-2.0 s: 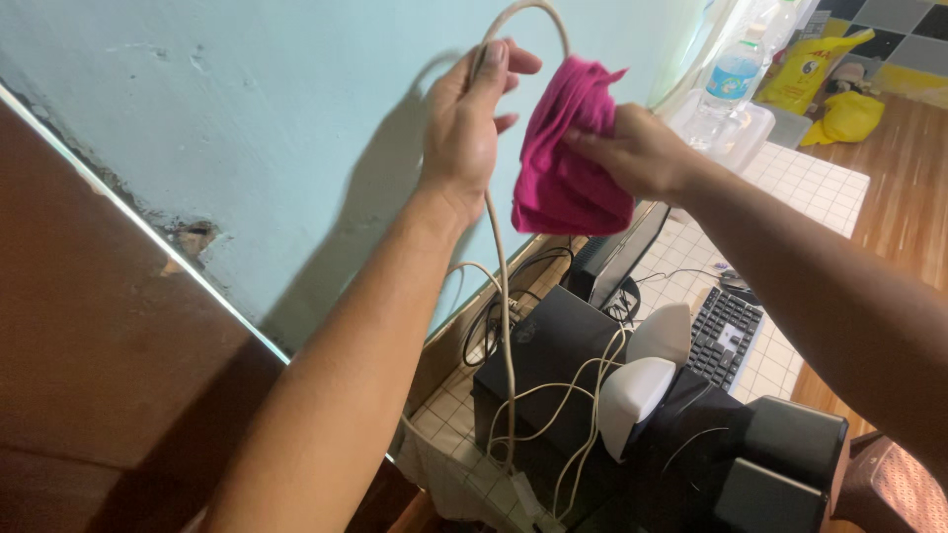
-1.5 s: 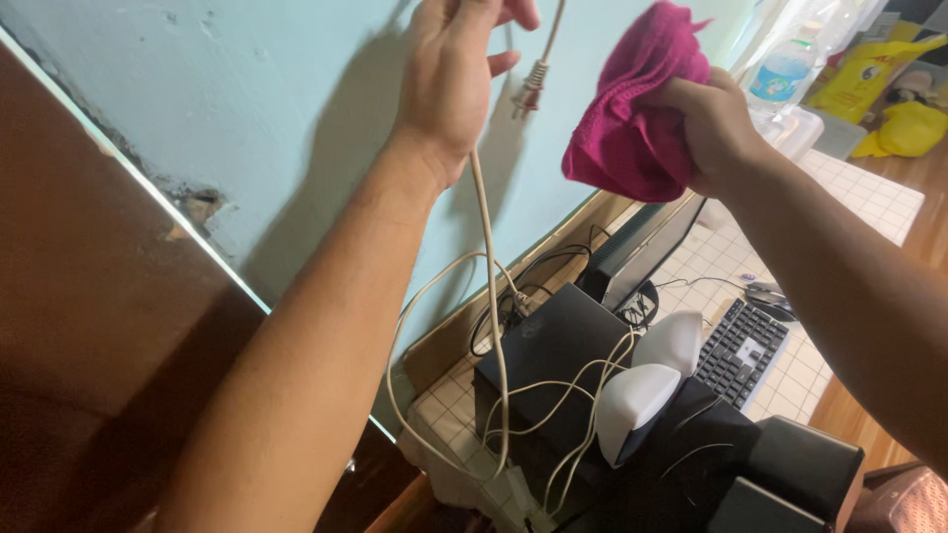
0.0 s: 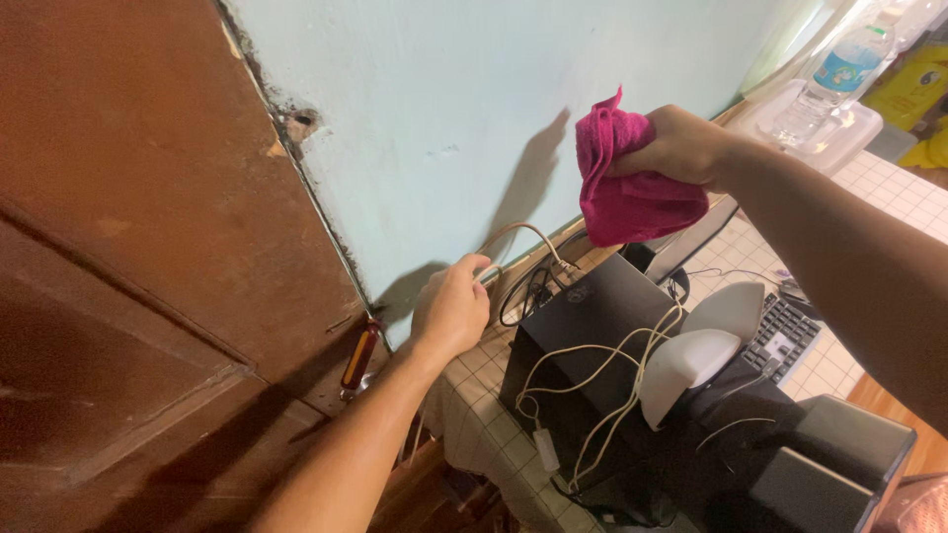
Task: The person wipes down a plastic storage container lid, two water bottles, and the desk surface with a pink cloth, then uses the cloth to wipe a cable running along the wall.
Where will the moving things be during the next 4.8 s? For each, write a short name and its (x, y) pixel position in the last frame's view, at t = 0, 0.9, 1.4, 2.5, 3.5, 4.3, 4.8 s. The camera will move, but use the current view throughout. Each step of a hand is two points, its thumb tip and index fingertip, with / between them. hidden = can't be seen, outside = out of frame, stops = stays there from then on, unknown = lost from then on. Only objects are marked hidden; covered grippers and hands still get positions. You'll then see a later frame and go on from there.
pink cloth: (630, 181) (716, 161) (751, 150) (830, 168) (704, 152) (703, 204) (794, 199)
beige power cable: (504, 234) (596, 217) (600, 121) stops
black power cable: (570, 240) (570, 240) (570, 240) (664, 174) (631, 112) (649, 163) (652, 170)
left hand: (478, 283)/(481, 261) (556, 236)/(552, 234) (610, 198)/(613, 187) (645, 175)/(643, 171) (646, 114)/(662, 117) (626, 196)/(620, 203) (624, 201)/(623, 199)
right hand: (612, 173)/(610, 166) (698, 160)/(702, 150) (731, 147)/(741, 138) (822, 161)/(815, 161) (710, 132)/(691, 123) (707, 210)/(678, 199) (798, 199)/(769, 187)

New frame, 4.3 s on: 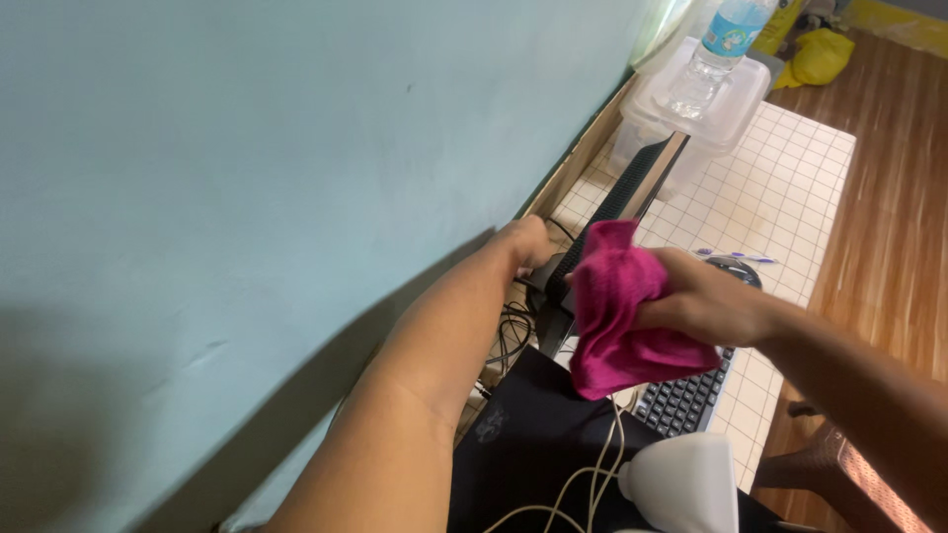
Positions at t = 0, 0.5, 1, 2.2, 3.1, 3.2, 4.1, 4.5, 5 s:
pink cloth: (625, 314) (727, 289) (688, 230) (687, 132) (593, 176) (578, 186) (552, 140) (607, 101) (551, 114)
black power cable: (557, 227) (562, 233) (572, 224) (612, 108) (617, 67) (617, 67) (539, 81) (537, 21) (490, 60)
left hand: (540, 252)/(536, 258) (539, 256)/(538, 249) (570, 194)/(561, 195) (576, 143)/(577, 158) (614, 38)/(603, 45) (616, 37)/(608, 44) (534, 73)/(542, 101) (458, 88)/(489, 113) (461, 98)/(486, 130)
right hand: (631, 327)/(596, 304) (732, 293)/(695, 269) (698, 209)/(685, 201) (686, 113)/(693, 97) (611, 161)/(604, 143) (603, 165)/(578, 129) (567, 105)/(539, 89) (619, 59)/(608, 48) (527, 68)/(519, 39)

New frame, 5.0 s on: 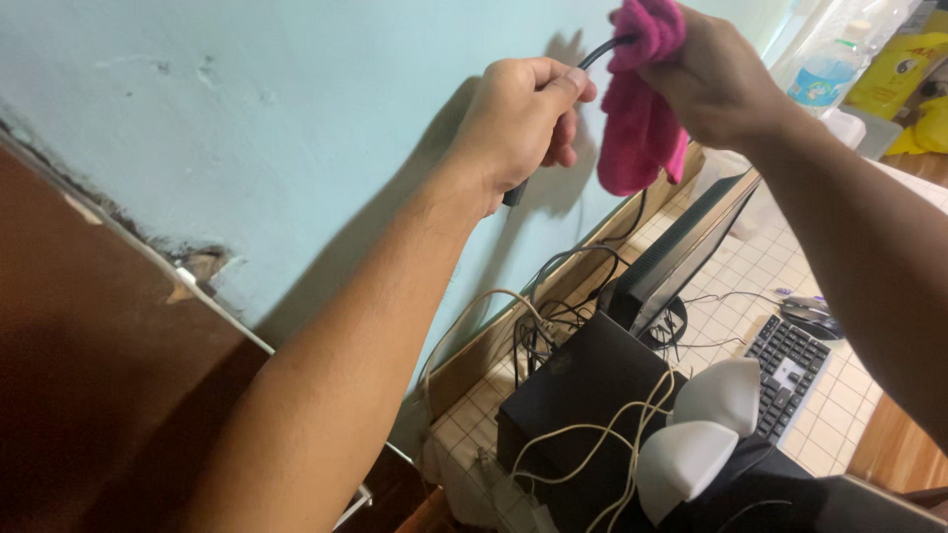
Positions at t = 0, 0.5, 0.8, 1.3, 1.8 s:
pink cloth: (641, 101) (607, 135) (645, 127) (605, 135) (621, 187)
black power cable: (600, 50) (577, 97) (581, 95) (556, 87) (616, 54)
left hand: (576, 76)/(591, 104) (572, 100)/(580, 109) (550, 131)/(557, 129) (541, 89)/(528, 82) outside
right hand: (625, 62)/(620, 41) (598, 106)/(582, 91) (626, 94)/(614, 83) (599, 114)/(583, 101) (618, 174)/(610, 166)

